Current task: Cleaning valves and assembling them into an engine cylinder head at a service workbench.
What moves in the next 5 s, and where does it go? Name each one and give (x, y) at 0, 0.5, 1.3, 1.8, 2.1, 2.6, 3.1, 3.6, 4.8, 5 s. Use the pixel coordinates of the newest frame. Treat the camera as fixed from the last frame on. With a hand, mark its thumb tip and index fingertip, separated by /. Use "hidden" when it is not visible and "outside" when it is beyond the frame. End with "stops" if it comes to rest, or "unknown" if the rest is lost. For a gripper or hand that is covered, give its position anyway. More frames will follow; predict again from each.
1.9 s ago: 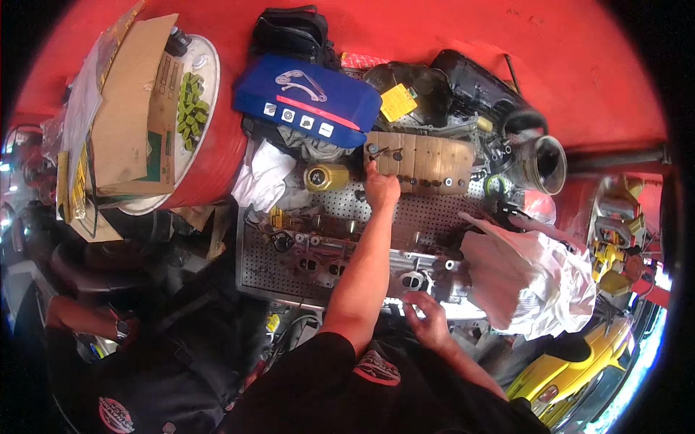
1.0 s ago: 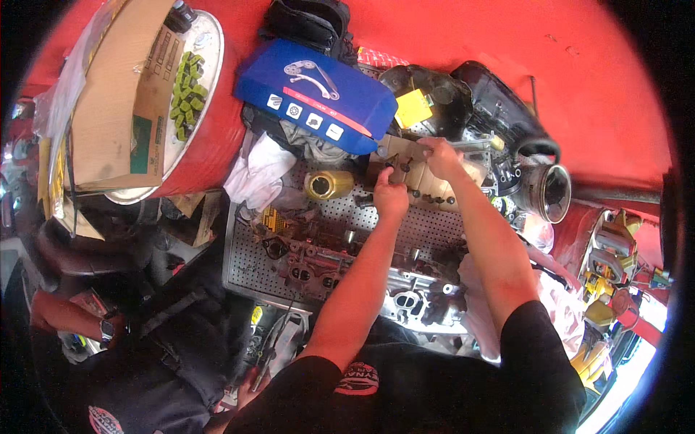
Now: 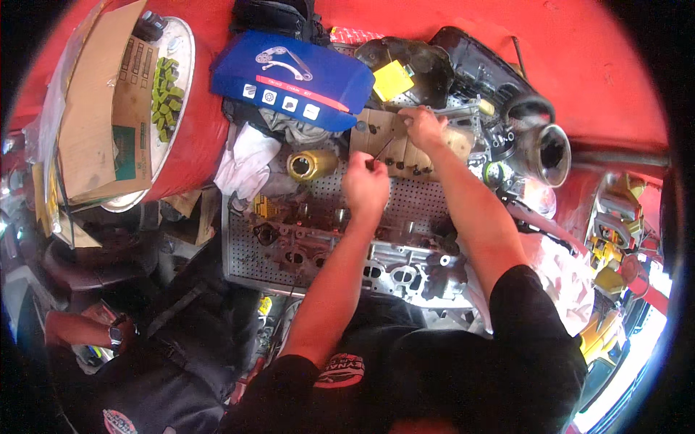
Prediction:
dark metal engine valve: (380, 151) (414, 251) (459, 376) (457, 383) (445, 390) (452, 406) (460, 408) hidden (443, 401) (443, 410)
small white wiping rag: hidden hidden (379, 265) (420, 350) (431, 383) (436, 395) (439, 416) (444, 401) (413, 407) (426, 413)
left hand: (377, 163)/(369, 158) (403, 261)/(394, 246) (388, 278)/(386, 264) (410, 356)/(410, 351) (426, 387)/(424, 379) (433, 397)/(435, 394) (435, 421)/(445, 407) (439, 403)/(439, 402) (414, 408)/(415, 403) (435, 411)/(436, 407)
right hand: (409, 123)/(402, 113) (439, 234)/(432, 220) (462, 374)/(457, 372) (457, 379)/(453, 379) (438, 385)/(435, 384) (445, 404)/(443, 401) (464, 403)/(459, 403) (458, 399)/(456, 393) (454, 395)/(448, 393) (442, 410)/(436, 406)

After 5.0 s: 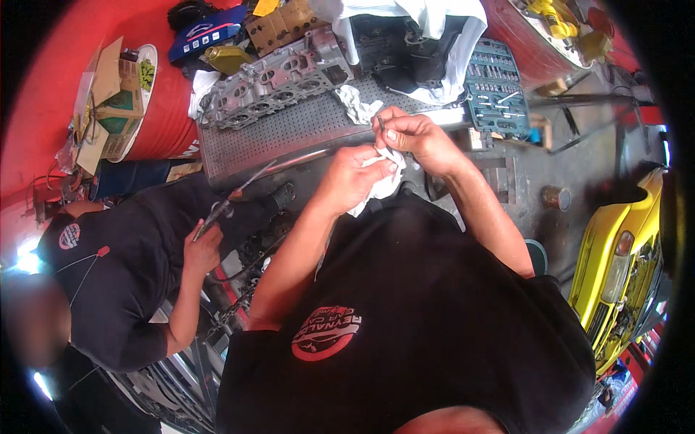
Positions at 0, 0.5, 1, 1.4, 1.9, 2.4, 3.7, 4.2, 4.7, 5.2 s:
dark metal engine valve: (382, 135) (364, 120) (376, 145) (366, 142) (392, 138) (418, 133) (360, 162) (337, 149) (310, 182) (309, 187)
small white wiping rag: (383, 176) (390, 157) (391, 173) (385, 162) (398, 147) (353, 181) (347, 142) (341, 105) stops
long-nozzle air blow gun: (220, 209) (220, 209) (220, 209) (220, 209) (220, 209) (220, 209) (220, 209) (229, 253) (232, 265) (236, 265)
left hand: (392, 165)/(397, 164) (390, 143)/(396, 138) (394, 159)/(399, 159) (384, 152)/(384, 153) (388, 150)/(381, 143) (339, 166)/(346, 169) (331, 139)/(326, 139) (293, 188)/(285, 184) (299, 207)/(300, 208) (307, 214)/(307, 213)
right hand: (384, 139)/(379, 146) (401, 150)/(389, 150) (406, 167)/(406, 188) (389, 173)/(381, 173) (389, 181)/(393, 185) (407, 143)/(398, 141) (345, 170)/(342, 172) (332, 158)/(327, 156) (312, 185)/(310, 188) (315, 184)/(312, 193)

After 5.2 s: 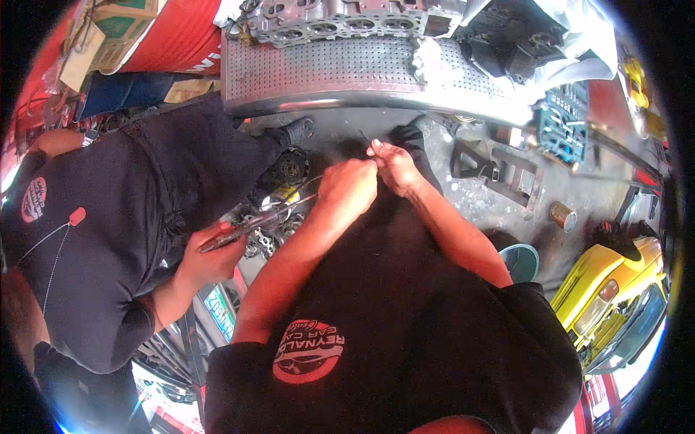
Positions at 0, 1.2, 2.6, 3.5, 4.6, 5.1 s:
dark metal engine valve: (367, 141) (384, 152) (381, 153) (381, 143) (379, 144) (377, 150)
long-nozzle air blow gun: (256, 221) (252, 217) (253, 219) (256, 217) (257, 212) (255, 205)
left hand: (368, 179)/(365, 176) (363, 170)/(368, 165) (361, 171)/(360, 158) (360, 175)/(355, 174) (361, 175)/(357, 171) (355, 164)/(354, 159)

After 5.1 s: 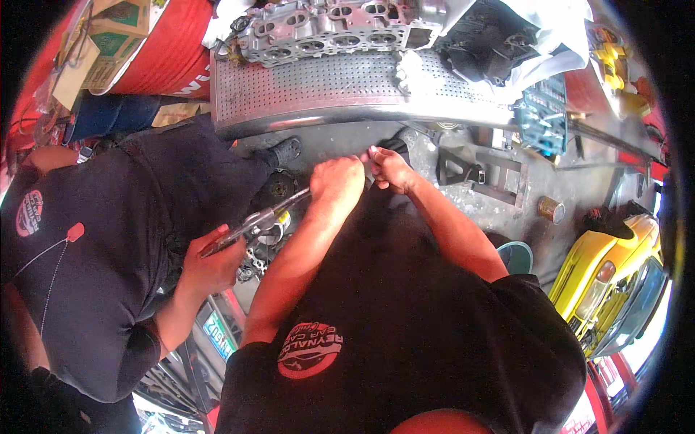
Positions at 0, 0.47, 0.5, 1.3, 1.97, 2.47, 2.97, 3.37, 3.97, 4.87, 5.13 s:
dark metal engine valve: (369, 163) (358, 147) (356, 149) (364, 142) (370, 136) (401, 166) (391, 172) (358, 151) (328, 131) (441, 105) (503, 104)
long-nozzle air blow gun: (256, 220) (258, 227) (257, 228) (250, 228) (267, 198) stops
left hand: (351, 176)/(348, 172) (356, 181)/(353, 181) (357, 181)/(353, 181) (349, 166)/(347, 169) (398, 170)/(388, 143) (401, 178)/(391, 167) (394, 194)/(391, 184) (365, 211)/(360, 212) (335, 150)/(306, 138) (425, 121)/(413, 108) (422, 105)/(407, 97)
right hand: (371, 149)/(365, 160) (357, 147)/(356, 157) (356, 148)/(355, 159) (374, 154)/(368, 151) (362, 124)/(358, 127) (404, 143)/(398, 149) (388, 137)/(386, 148) (361, 133)/(350, 135) (338, 98)/(326, 98) (443, 108)/(442, 110) (503, 107)/(500, 106)

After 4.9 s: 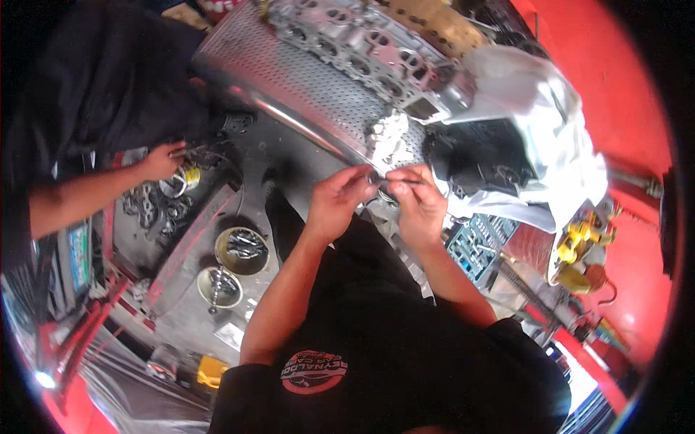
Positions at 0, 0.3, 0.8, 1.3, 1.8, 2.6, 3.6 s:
dark metal engine valve: (393, 180) (451, 216) (457, 211) (423, 166) (436, 203) (415, 173) (407, 155)
small white wiping rag: (386, 139) (386, 139) (404, 122) (394, 159) (396, 197) (371, 181) (389, 174)
left hand: (367, 183)/(365, 164) (377, 167)/(370, 150) (397, 129)/(396, 125) (391, 144)/(396, 141) (404, 189)/(408, 181) (378, 161)/(389, 162) (398, 187)/(397, 174)
right hand: (392, 184)/(390, 185) (448, 218)/(447, 215) (463, 209)/(454, 207) (434, 168)/(418, 163) (430, 199)/(423, 191) (411, 171)/(410, 168) (438, 182)/(433, 167)

